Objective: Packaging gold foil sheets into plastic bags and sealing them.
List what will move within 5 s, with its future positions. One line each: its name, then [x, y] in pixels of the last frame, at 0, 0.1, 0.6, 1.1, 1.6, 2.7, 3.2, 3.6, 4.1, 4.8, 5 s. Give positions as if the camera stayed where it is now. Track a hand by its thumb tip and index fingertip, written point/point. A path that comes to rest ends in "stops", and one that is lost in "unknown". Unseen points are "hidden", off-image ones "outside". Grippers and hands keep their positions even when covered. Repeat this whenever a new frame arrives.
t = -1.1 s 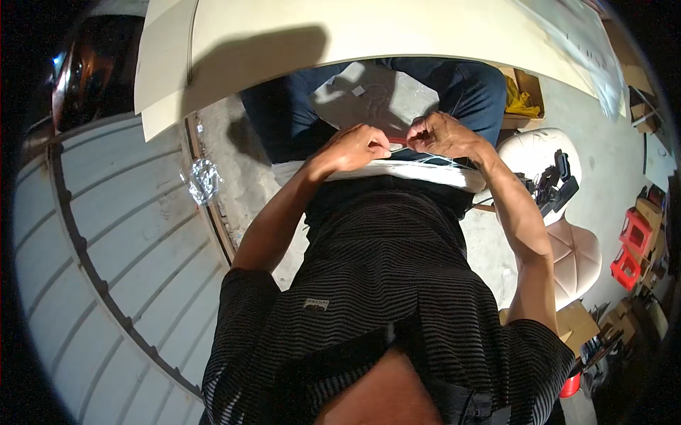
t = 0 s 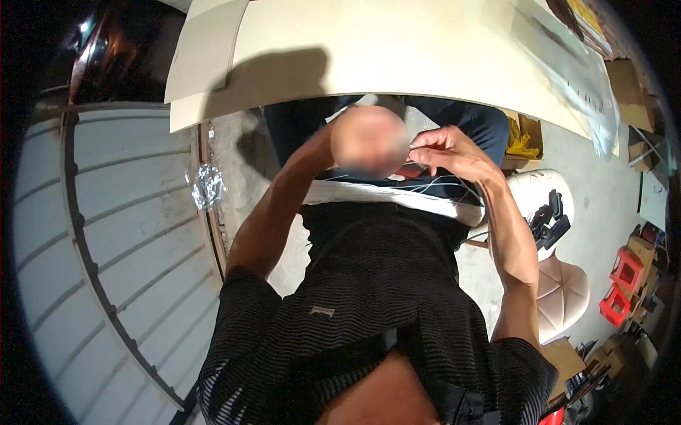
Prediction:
thin white ribbon: [410, 163] [409, 152] [397, 139] [409, 145] [419, 124] [407, 80] [417, 108] [415, 87] [417, 116] [416, 100] [411, 104]
left hand: [394, 139]/[398, 142] [392, 151]/[397, 153] [390, 125]/[399, 113] [393, 150]/[413, 151] [401, 130]/[414, 130] [393, 89]/[411, 80] [395, 114]/[418, 119] [404, 103]/[423, 104] [404, 125]/[421, 115] [412, 119]/[421, 92] [409, 115]/[414, 109]
right hand: [412, 157]/[410, 162] [417, 154]/[416, 156] [407, 149]/[402, 161] [429, 139]/[421, 145] [443, 107]/[438, 123] [410, 133]/[404, 147] [429, 103]/[423, 123] [421, 121]/[416, 141] [433, 105]/[430, 114] [419, 112]/[418, 112] [434, 105]/[436, 86]

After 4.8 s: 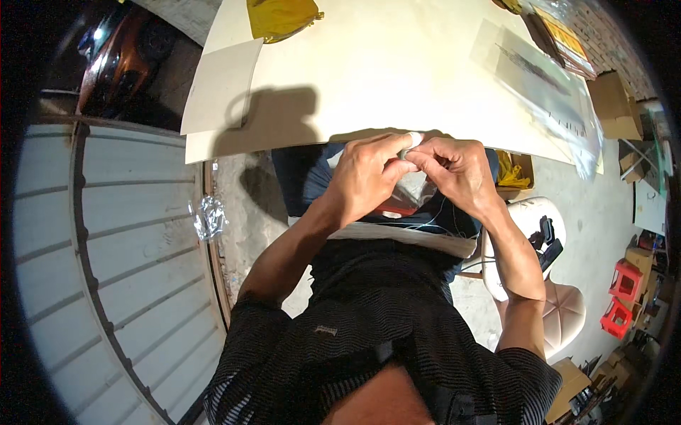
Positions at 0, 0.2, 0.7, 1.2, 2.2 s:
thin white ribbon: [412, 143] [408, 147] [413, 176] [408, 178] outside
left hand: [409, 160]/[416, 135] [406, 157]/[410, 151] [404, 184]/[405, 191] [405, 183]/[401, 186] [338, 115]/[330, 99]
right hand: [414, 154]/[414, 154] [427, 148]/[429, 130] [417, 184]/[416, 170] [409, 186]/[418, 180] outside

